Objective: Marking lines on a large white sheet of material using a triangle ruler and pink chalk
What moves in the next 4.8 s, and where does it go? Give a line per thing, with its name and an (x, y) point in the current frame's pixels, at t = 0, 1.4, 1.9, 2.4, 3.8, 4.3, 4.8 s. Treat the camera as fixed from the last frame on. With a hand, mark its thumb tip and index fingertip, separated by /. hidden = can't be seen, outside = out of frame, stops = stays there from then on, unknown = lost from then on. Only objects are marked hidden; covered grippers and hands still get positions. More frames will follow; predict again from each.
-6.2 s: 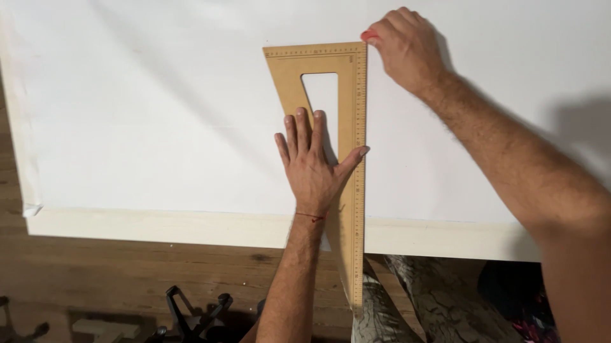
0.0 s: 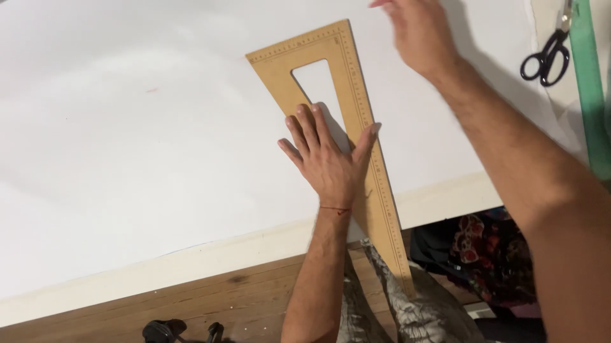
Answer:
wooden triangle ruler: (347, 131) (349, 130) (412, 108) (452, 102) (457, 100) (458, 105) (454, 108)
pink tailor's chalk: (379, 3) hidden (542, 62) (561, 64) (526, 57) outside outside
black-handled scissors: (553, 48) (553, 48) (582, 60) hidden (574, 53) stops
left hand: (375, 130)/(313, 105) (377, 129)/(313, 104) (442, 111)/(372, 87) (479, 102)/(414, 78) (489, 97)/(416, 75) (487, 97)/(415, 78) (484, 100)/(413, 79)

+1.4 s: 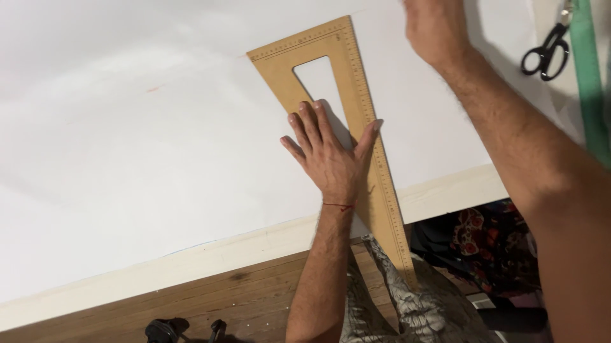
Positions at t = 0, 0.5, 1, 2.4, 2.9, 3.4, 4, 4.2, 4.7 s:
wooden triangle ruler: (349, 128) (412, 105) (451, 99) (456, 96) (457, 102) (454, 105) (439, 140) (382, 166) (181, 250)
pink tailor's chalk: hidden (541, 58) (559, 59) (525, 53) outside outside (513, 131) (482, 231) (342, 208)
black-handled scissors: (554, 43) (580, 55) hidden (571, 47) (571, 47) (571, 47) (571, 47) hidden hidden
left hand: (377, 126)/(313, 102) (442, 108)/(372, 84) (479, 98)/(414, 75) (488, 93)/(416, 72) (487, 94)/(415, 74) (484, 96)/(412, 76) (435, 130)/(397, 99) (361, 173)/(333, 148) (153, 252)/(130, 257)

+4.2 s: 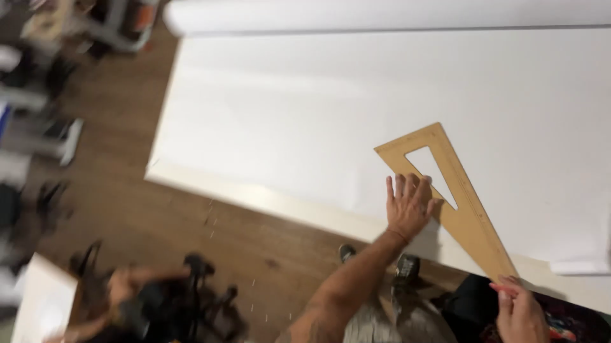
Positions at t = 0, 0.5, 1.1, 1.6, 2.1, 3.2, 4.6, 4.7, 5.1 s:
wooden triangle ruler: (453, 198) (292, 184) (199, 132) (187, 129) (189, 136) (211, 100) (216, 107) stops
pink tailor's chalk: (504, 289) (409, 211) (240, 173) (197, 181) (195, 176) (235, 108) (239, 110) stops
left hand: (435, 195)/(425, 172) (281, 173)/(260, 171) (203, 127)/(190, 109) (196, 129)/(180, 103) (185, 131)/(181, 117) (187, 132)/(174, 117) (193, 139)/(175, 122) (193, 139)/(174, 121) (192, 139)/(181, 122)
right hand: (503, 285)/(505, 276) (409, 216)/(411, 204) (238, 175)/(241, 170) (195, 179)/(199, 181) (190, 176)/(197, 174) (236, 104)/(239, 100) (237, 108)/(241, 111) (238, 108)/(241, 110) (242, 106)/(243, 109)

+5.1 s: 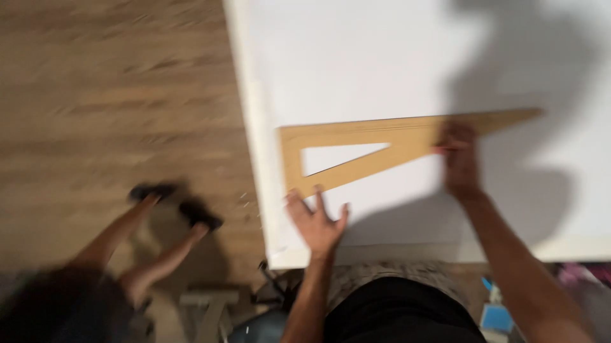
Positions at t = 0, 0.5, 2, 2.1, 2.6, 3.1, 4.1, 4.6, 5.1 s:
wooden triangle ruler: (380, 143) (376, 145) (365, 152) (363, 151) (372, 149) (372, 145) (596, 148) (608, 131) outside
pink tailor's chalk: (442, 150) (444, 149) (281, 124) (276, 125) (356, 122) (550, 102) outside outside outside
left hand: (345, 207)/(315, 189) (346, 205)/(314, 191) (351, 171)/(305, 137) (351, 171)/(306, 137) (351, 170)/(305, 136) (348, 169)/(306, 135) (563, 176)/(517, 127) (588, 165)/(564, 123) (589, 158)/(566, 115)
right hand: (446, 146)/(439, 147) (449, 149)/(445, 145) (281, 128)/(278, 123) (274, 129)/(272, 124) (355, 126)/(355, 121) (570, 101)/(552, 99) outside outside outside

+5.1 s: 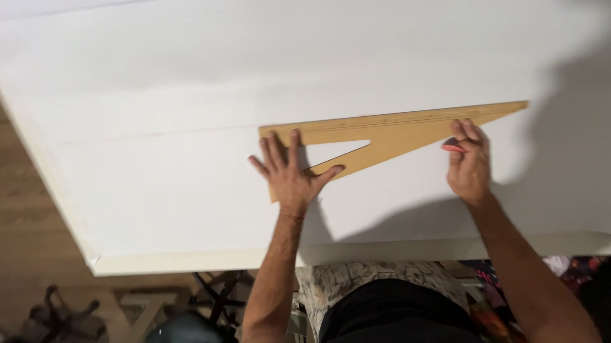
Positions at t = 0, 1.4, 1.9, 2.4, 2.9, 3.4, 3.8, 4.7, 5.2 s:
wooden triangle ruler: (361, 139) (360, 138) (357, 140) (354, 144) (354, 147) (409, 148) (490, 142) (539, 125) (544, 124)
pink tailor's chalk: (453, 147) (476, 109) (391, 117) (257, 134) (305, 218) (491, 192) (571, 159) outside outside
left hand: (341, 171)/(294, 132) (342, 167)/(296, 128) (341, 167)/(293, 128) (318, 166)/(288, 138) (337, 175)/(289, 135) (388, 180)/(342, 138) (460, 174)/(418, 133) (509, 162)/(473, 118) (514, 156)/(473, 114)
right hand: (451, 153)/(452, 132) (483, 110)/(478, 105) (396, 122)/(390, 115) (263, 140)/(258, 134) (316, 215)/(310, 215) (498, 201)/(500, 188) (572, 163)/(573, 155) outside outside

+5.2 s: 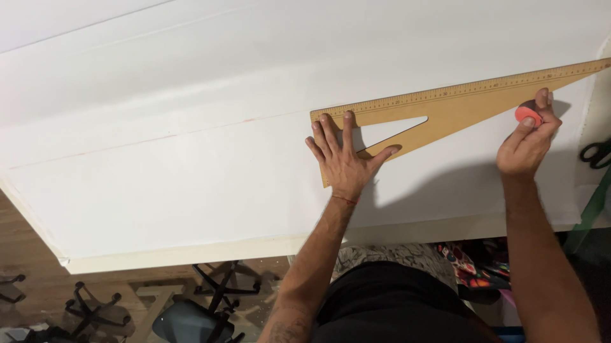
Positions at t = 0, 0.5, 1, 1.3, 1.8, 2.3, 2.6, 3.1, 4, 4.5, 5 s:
pink tailor's chalk: (528, 115) (534, 87) (450, 87) (414, 93) (308, 107) (508, 72) (450, 87) (514, 93) (423, 87) (412, 93) (418, 90)
left hand: (398, 150)/(344, 114) (397, 147)/(345, 111) (396, 147)/(346, 111) (395, 147)/(344, 111) (377, 148)/(348, 120) (395, 147)/(345, 110) stops
right hand: (532, 121)/(539, 102) (537, 91)/(528, 84) (454, 92)/(449, 86) (419, 94)/(413, 90) (316, 113)/(308, 103) (510, 77)/(500, 69) (461, 90)/(455, 83) (517, 95)/(519, 87) (427, 88)/(422, 83) (427, 92)/(415, 91) (424, 91)/(417, 88)

